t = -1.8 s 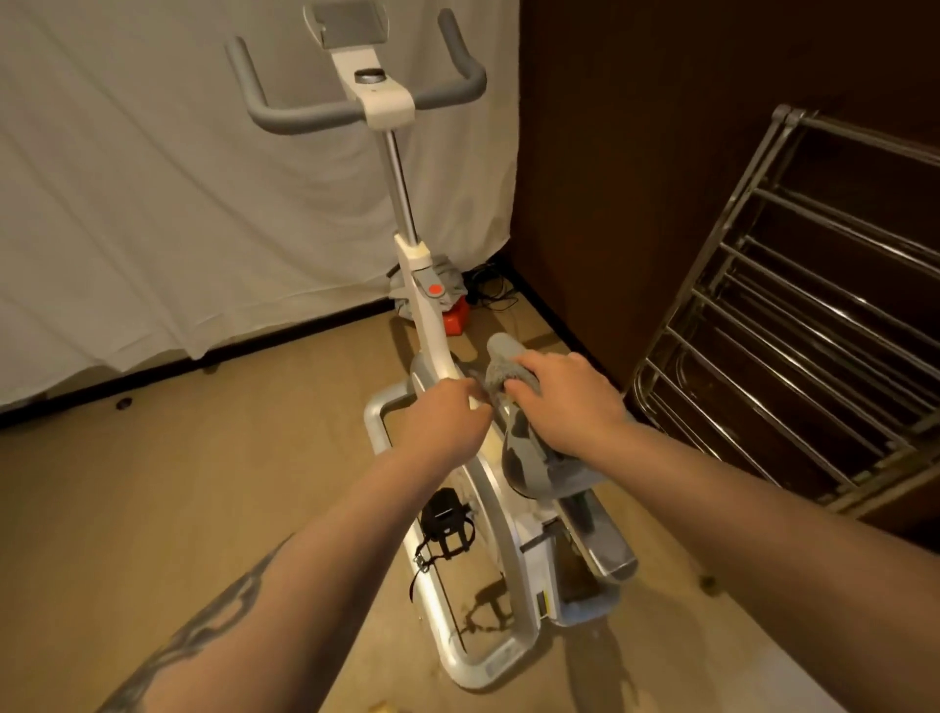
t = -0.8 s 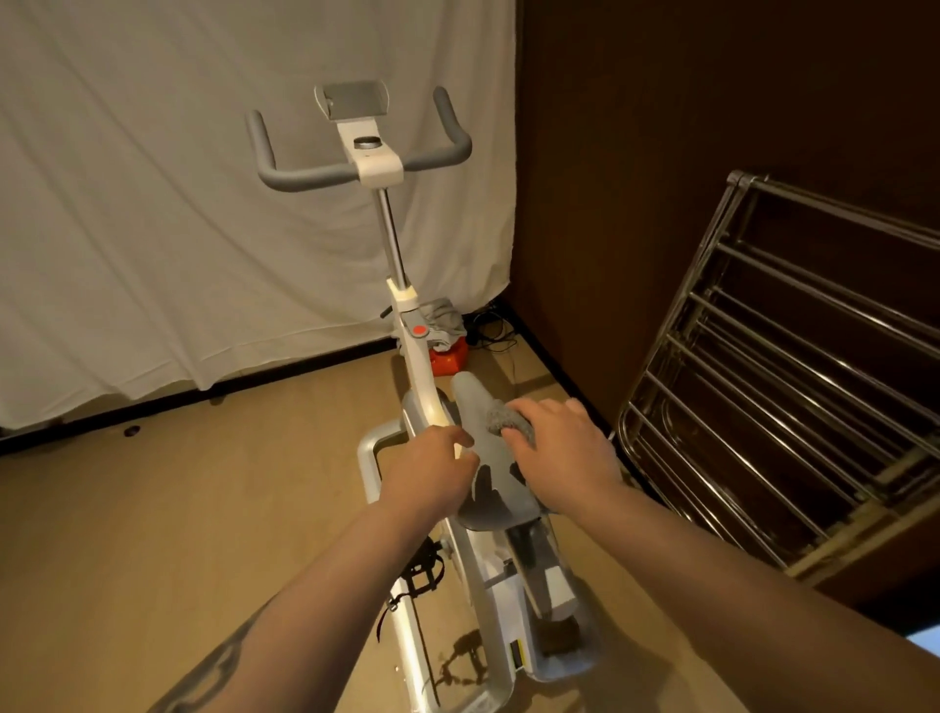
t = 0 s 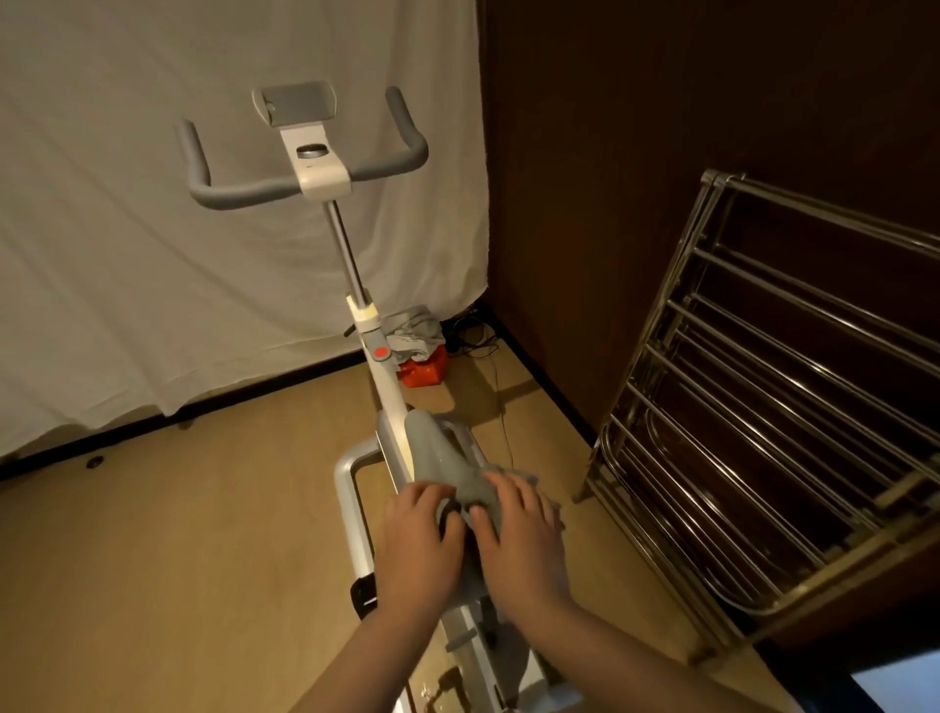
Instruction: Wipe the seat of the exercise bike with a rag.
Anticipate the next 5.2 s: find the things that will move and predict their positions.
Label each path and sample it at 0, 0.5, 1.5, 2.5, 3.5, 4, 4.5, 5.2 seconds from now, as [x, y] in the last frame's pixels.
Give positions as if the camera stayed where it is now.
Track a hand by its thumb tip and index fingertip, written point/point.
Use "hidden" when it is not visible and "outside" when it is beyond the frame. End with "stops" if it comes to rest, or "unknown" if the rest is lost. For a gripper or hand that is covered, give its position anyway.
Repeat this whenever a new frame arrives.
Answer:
small gray rag: [485, 494] [508, 477] [516, 514] [471, 553] [480, 524] [453, 486] [460, 479] [457, 491]
left hand: [454, 503]/[459, 486] [456, 506]/[464, 492] [428, 575]/[431, 546] [395, 587]/[406, 553] [468, 517]/[468, 475] [413, 431]/[431, 423] [410, 433]/[419, 437] [440, 486]/[423, 490]
right hand: [474, 499]/[480, 465] [496, 484]/[508, 465] [499, 524]/[501, 480] [454, 630]/[448, 546] [478, 488]/[491, 459] [471, 428]/[461, 435] [466, 409]/[458, 420] [485, 466]/[503, 490]

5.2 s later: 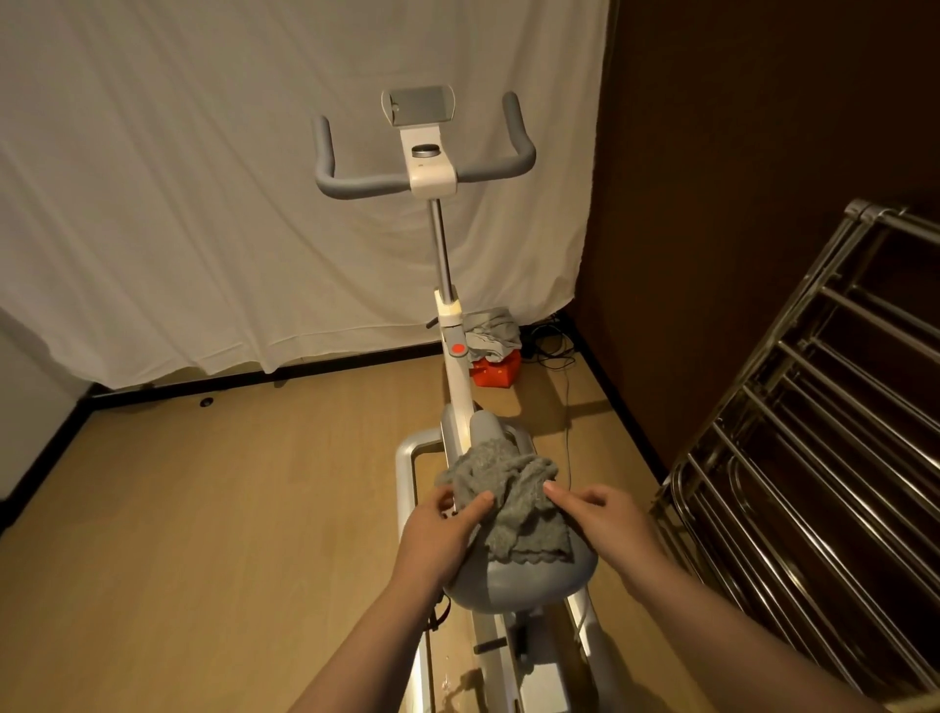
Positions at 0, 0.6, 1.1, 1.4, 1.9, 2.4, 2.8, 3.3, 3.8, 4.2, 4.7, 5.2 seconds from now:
small gray rag: [511, 500] [508, 435] [498, 474] [506, 480] [510, 476] [509, 493] [519, 484] [535, 529] [519, 529] [531, 545] [565, 542] [569, 514]
left hand: [495, 491]/[478, 492] [442, 412]/[441, 403] [449, 457]/[408, 425] [437, 457]/[436, 448] [470, 444]/[471, 441] [493, 429]/[515, 433] [505, 438]/[527, 433] [468, 463]/[479, 454] [487, 528]/[507, 517] [501, 534]/[517, 517] [520, 550]/[539, 538] [523, 542]/[537, 539]
right hand: [543, 482]/[558, 510] [578, 425]/[583, 412] [583, 449]/[591, 410] [580, 441]/[581, 436] [549, 441]/[555, 439] [520, 469]/[499, 432] [520, 458]/[525, 416] [541, 465]/[533, 469] [510, 534]/[528, 491] [533, 559]/[559, 523] [574, 524]/[591, 510] [564, 503]/[560, 486]

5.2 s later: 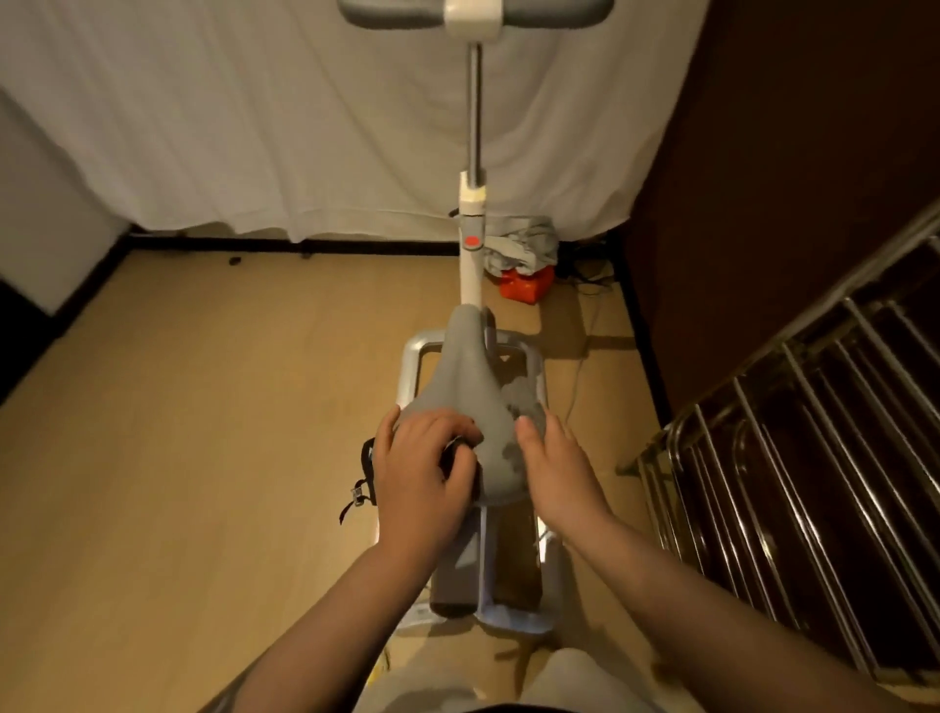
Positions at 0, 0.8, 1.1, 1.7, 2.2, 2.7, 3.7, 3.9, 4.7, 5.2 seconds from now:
small gray rag: [526, 426] [448, 465] [434, 447] [468, 442] [533, 424] [499, 390] [462, 358] [462, 344] [509, 402] [536, 445]
left hand: [460, 441]/[478, 441] [383, 471]/[392, 447] [385, 446]/[399, 429] [428, 433]/[453, 422] [453, 432]/[477, 421] [458, 401]/[472, 379] [421, 389]/[436, 377] [427, 385]/[439, 370] [459, 400]/[471, 372] [463, 405]/[472, 375]
right hand: [520, 414]/[527, 397] [458, 496]/[428, 443] [424, 478]/[405, 436] [455, 454]/[479, 403] [509, 421]/[536, 414] [495, 398]/[513, 387] [458, 383]/[450, 342] [461, 361]/[460, 315] [501, 413]/[512, 388] [512, 438]/[554, 430]

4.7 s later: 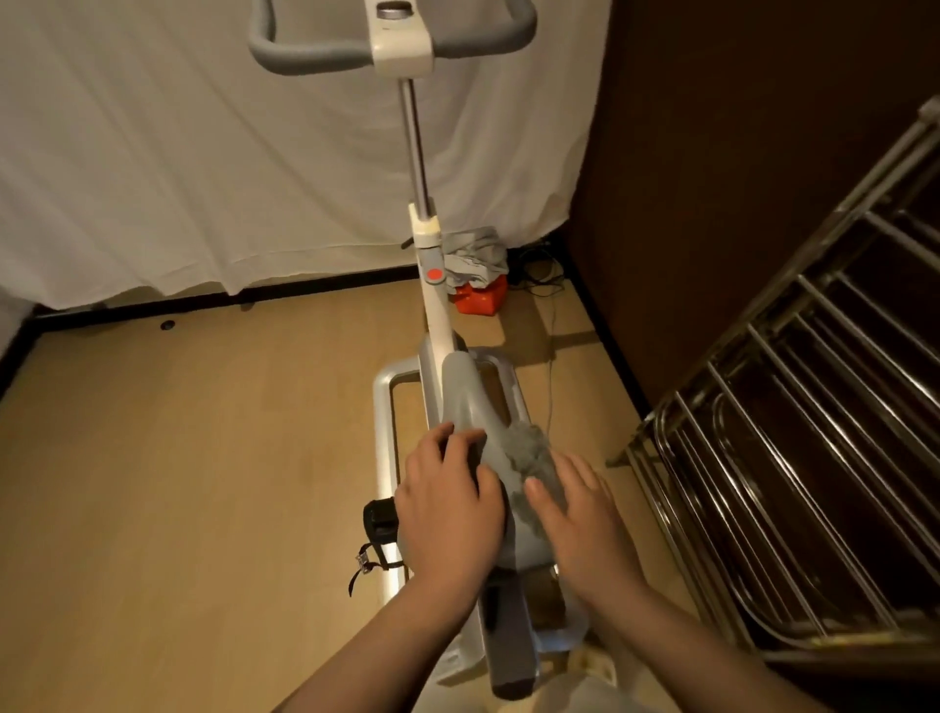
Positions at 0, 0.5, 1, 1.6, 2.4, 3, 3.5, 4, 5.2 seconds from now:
small gray rag: [532, 457] [570, 498] [513, 447] [466, 400] [451, 389] [434, 372] [460, 369] [512, 461] [545, 513]
left hand: [479, 465]/[484, 431] [485, 470]/[485, 435] [471, 462]/[474, 425] [444, 466]/[449, 450] [433, 470]/[445, 462] [435, 468]/[448, 462] [438, 467]/[449, 461] [453, 499]/[463, 474] [455, 545]/[452, 495]
right hand: [528, 472]/[529, 439] [545, 497]/[582, 477] [511, 461]/[529, 426] [463, 427]/[481, 370] [454, 413]/[433, 370] [435, 381]/[426, 359] [455, 391]/[480, 341] [521, 485]/[512, 434] [530, 544]/[561, 476]

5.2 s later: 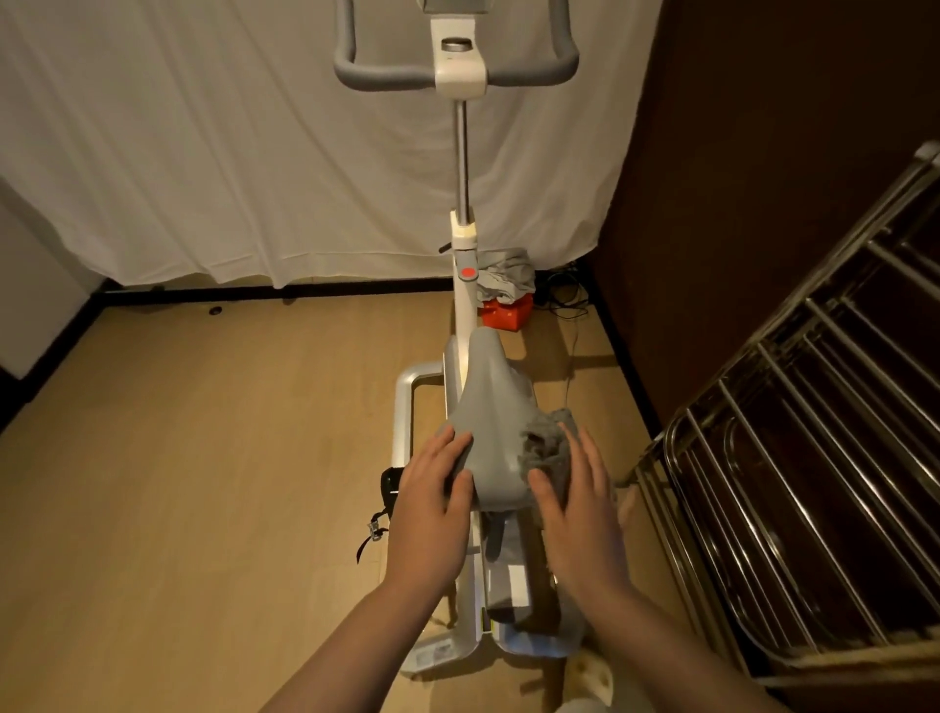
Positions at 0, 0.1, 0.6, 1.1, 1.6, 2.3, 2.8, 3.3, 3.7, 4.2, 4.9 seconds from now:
small gray rag: [548, 450] [540, 443] [498, 456] [474, 472] [440, 488] [428, 468] [429, 457] [467, 433] [493, 439] [563, 432] [521, 397]
left hand: [468, 466]/[470, 426] [465, 466]/[465, 429] [462, 472]/[444, 440] [435, 510]/[432, 476] [417, 506]/[423, 474] [473, 486]/[432, 476] [477, 485]/[433, 481] [445, 489]/[439, 460] [457, 484]/[478, 446] [498, 459]/[521, 441] [486, 401]/[485, 375]
right hand: [532, 471]/[565, 423] [524, 470]/[547, 419] [503, 462]/[479, 435] [490, 527]/[460, 524] [416, 500]/[411, 501] [404, 469]/[403, 474] [401, 455]/[409, 460] [466, 429]/[451, 404] [490, 454]/[498, 411] [570, 429]/[582, 418] [516, 408]/[523, 385]

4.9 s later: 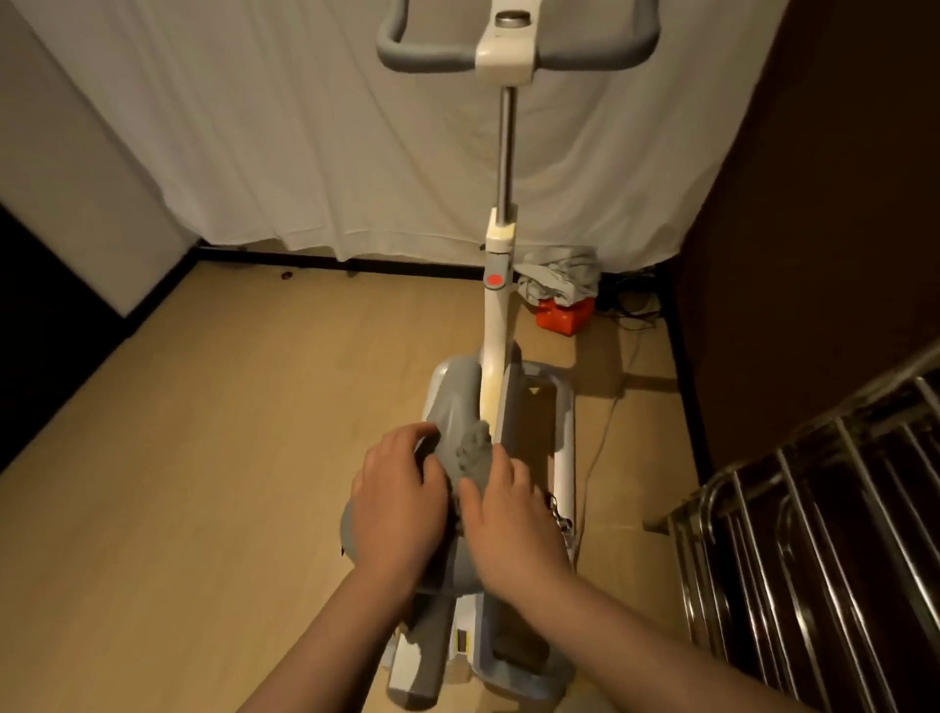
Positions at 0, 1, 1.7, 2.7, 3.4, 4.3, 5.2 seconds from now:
small gray rag: [476, 454] [452, 374] [432, 433] [414, 443] [426, 410] [456, 360] [466, 373]
left hand: [429, 455]/[438, 422] [417, 451]/[420, 433] [408, 452]/[416, 446] [381, 492]/[369, 480] [423, 449]/[410, 432] [423, 452]/[408, 433] [445, 441]/[437, 411]
right hand: [460, 470]/[487, 437] [450, 367]/[467, 336] [423, 431]/[408, 415] [379, 440]/[398, 447] [397, 417]/[412, 424] [449, 359]/[468, 347] [455, 366]/[485, 358]

